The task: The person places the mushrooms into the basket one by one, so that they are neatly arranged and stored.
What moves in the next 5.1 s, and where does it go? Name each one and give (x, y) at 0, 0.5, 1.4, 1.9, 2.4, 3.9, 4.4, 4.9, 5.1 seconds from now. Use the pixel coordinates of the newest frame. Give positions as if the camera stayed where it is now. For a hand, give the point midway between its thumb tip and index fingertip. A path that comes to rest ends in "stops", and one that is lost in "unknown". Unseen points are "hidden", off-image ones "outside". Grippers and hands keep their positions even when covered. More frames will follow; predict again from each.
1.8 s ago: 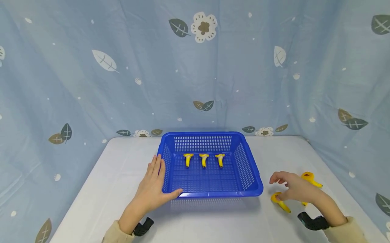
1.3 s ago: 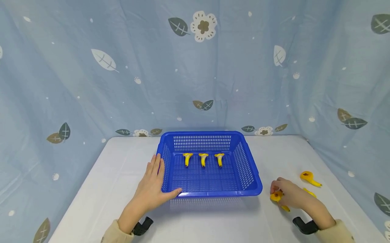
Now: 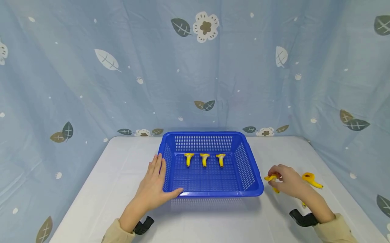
yellow chanterelle mushroom: (273, 182) (269, 169) (251, 156) (243, 153) (232, 147) (191, 152) (186, 163) (187, 173) (187, 175)
right hand: (269, 183) (268, 168) (250, 156) (241, 152) (230, 147) (188, 153) (185, 162) (183, 172) (183, 173)

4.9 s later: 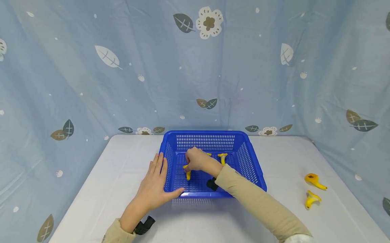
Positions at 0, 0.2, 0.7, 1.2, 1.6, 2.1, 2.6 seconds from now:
right hand: (185, 172) (184, 173) (184, 174) (184, 174) (186, 168) (196, 158) (217, 150)

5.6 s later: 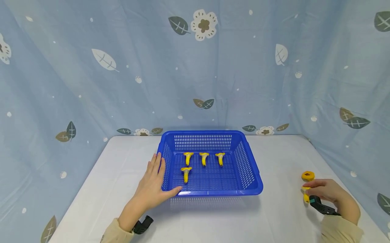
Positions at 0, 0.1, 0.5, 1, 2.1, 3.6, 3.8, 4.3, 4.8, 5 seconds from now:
yellow chanterelle mushroom: hidden (304, 193) (298, 187) (288, 176) (269, 154) (219, 142) (214, 143) (207, 153) (205, 163) (205, 168)

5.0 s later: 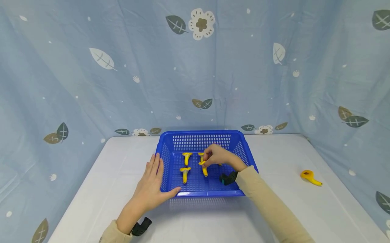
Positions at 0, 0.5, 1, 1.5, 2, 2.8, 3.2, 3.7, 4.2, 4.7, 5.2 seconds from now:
right hand: (203, 166) (203, 171) (203, 173) (202, 173) (203, 174) (205, 166) (207, 157) (213, 153) (229, 151) (253, 149) (277, 145)

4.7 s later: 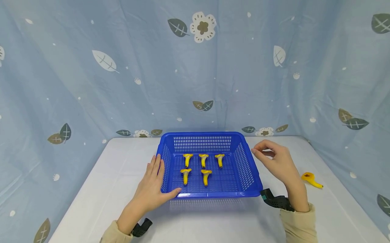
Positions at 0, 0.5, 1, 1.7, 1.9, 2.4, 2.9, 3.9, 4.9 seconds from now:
yellow chanterelle mushroom: (311, 180) (311, 180) (311, 180) (311, 180) (311, 180) (307, 178) (301, 178) (284, 169) (276, 152)
right hand: (254, 151) (277, 146) (301, 150) (307, 165) (306, 174) (308, 179) (302, 176) (282, 165) (275, 149)

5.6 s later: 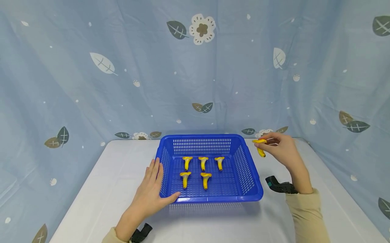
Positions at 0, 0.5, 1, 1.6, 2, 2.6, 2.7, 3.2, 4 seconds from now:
yellow chanterelle mushroom: (260, 147) (240, 148) (227, 158) (223, 169) (223, 176) stops
right hand: (258, 143) (238, 146) (227, 156) (222, 167) (220, 173) (219, 176) stops

